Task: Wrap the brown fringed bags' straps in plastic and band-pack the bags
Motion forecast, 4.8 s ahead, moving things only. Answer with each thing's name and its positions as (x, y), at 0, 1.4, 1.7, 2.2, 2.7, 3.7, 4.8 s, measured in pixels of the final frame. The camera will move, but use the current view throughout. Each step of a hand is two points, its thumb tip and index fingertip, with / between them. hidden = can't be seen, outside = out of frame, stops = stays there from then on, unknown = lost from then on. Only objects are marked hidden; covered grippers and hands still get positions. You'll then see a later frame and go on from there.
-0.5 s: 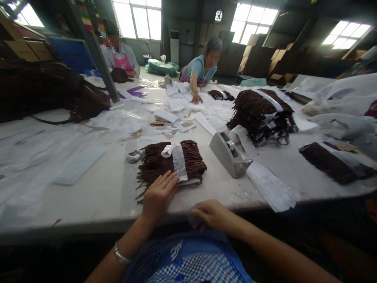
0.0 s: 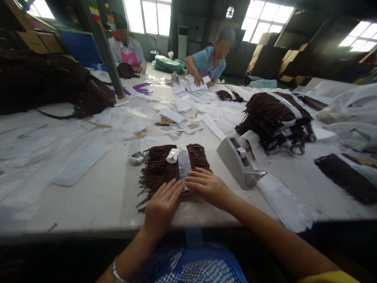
translucent white plastic band: (184, 164) (180, 160) (179, 163) (179, 164) (176, 162) (177, 162) (179, 170)
left hand: (179, 196)/(185, 185) (172, 175)/(177, 168) (171, 151)/(175, 147) (173, 149)/(179, 147) (171, 149)/(174, 152) (167, 173)/(171, 172) (180, 202)/(188, 188)
right hand: (190, 191)/(183, 187) (178, 182)/(174, 182) (176, 188)/(174, 189) (180, 184)/(177, 182) (179, 181)/(178, 180) (184, 182)/(180, 183) (208, 230)/(196, 225)

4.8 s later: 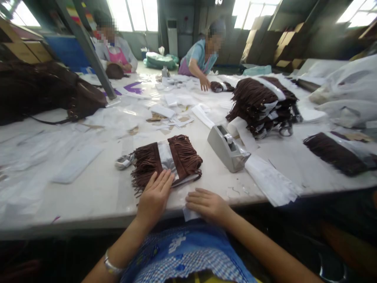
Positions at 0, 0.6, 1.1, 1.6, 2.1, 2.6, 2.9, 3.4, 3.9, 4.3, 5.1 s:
left hand: (170, 188)/(176, 174) (169, 186)/(176, 174) (169, 188)/(176, 178) (169, 181)/(164, 165) (170, 176)/(169, 174) (170, 177)/(178, 168) (171, 179)/(178, 170) (170, 180)/(179, 171) stops
right hand: (196, 209)/(185, 206) (185, 216)/(179, 213) (180, 187)/(173, 188) (167, 163)/(169, 161) (165, 161)/(167, 154) (163, 158)/(165, 155) (164, 152)/(166, 151) (159, 151)/(157, 148) (198, 134)/(196, 130) (243, 144)/(237, 151) (246, 164)/(245, 166)

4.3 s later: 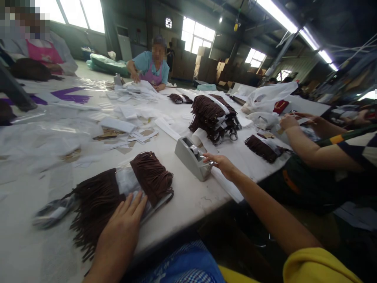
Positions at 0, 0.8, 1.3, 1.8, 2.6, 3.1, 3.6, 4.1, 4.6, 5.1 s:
brown fringed bag, flat: (125, 193) (124, 194) (125, 193) (126, 197) (124, 195) (129, 193) (131, 198) (126, 196) stops
translucent white plastic band: (127, 181) (128, 181) (128, 182) (128, 190) (126, 186) (131, 190) (130, 191) (127, 188) (131, 196) (132, 196)
piece of clear tape: hidden (211, 170) (177, 179) (130, 192) (127, 187) hidden hidden hidden hidden hidden
left hand: (131, 215)/(146, 198) (132, 216)/(145, 198) (133, 215)/(146, 198) (139, 211)/(146, 197) (136, 214)/(147, 197) (132, 228)/(137, 209) (143, 235)/(146, 207) (140, 224)/(144, 200) (68, 227)/(82, 229) (91, 198)/(111, 187)
right hand: (207, 154)/(203, 161) (212, 172)/(212, 173) (179, 179)/(178, 180) (130, 188)/(134, 184) (132, 180)/(128, 183) (183, 176)/(177, 176) (160, 214)/(160, 207) (163, 171)/(163, 168) (144, 198)/(132, 188) (145, 196)/(133, 187)

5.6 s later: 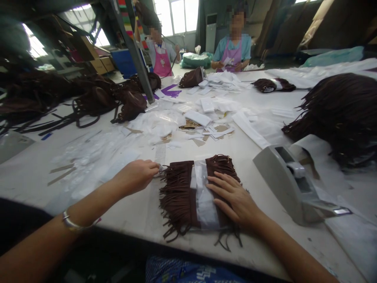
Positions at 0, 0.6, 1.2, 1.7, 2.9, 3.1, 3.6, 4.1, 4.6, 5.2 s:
right hand: (215, 201)/(206, 186) (216, 201)/(206, 188) (215, 201)/(206, 188) (215, 201)/(206, 188) (235, 158)/(232, 159) (240, 156)/(235, 155) (246, 175)/(246, 175) (257, 193)/(253, 194) (256, 214)/(245, 207) (266, 204)/(253, 202)

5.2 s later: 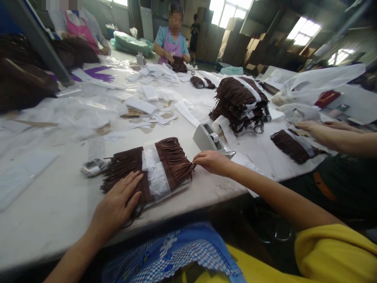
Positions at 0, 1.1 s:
right hand: (200, 163)/(193, 166) (163, 174)/(154, 168)

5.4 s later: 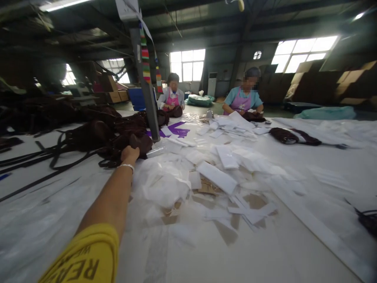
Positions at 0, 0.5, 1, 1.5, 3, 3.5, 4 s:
brown fringed bucket bag with long strap: hidden hidden hidden hidden (304, 277) (308, 269) hidden

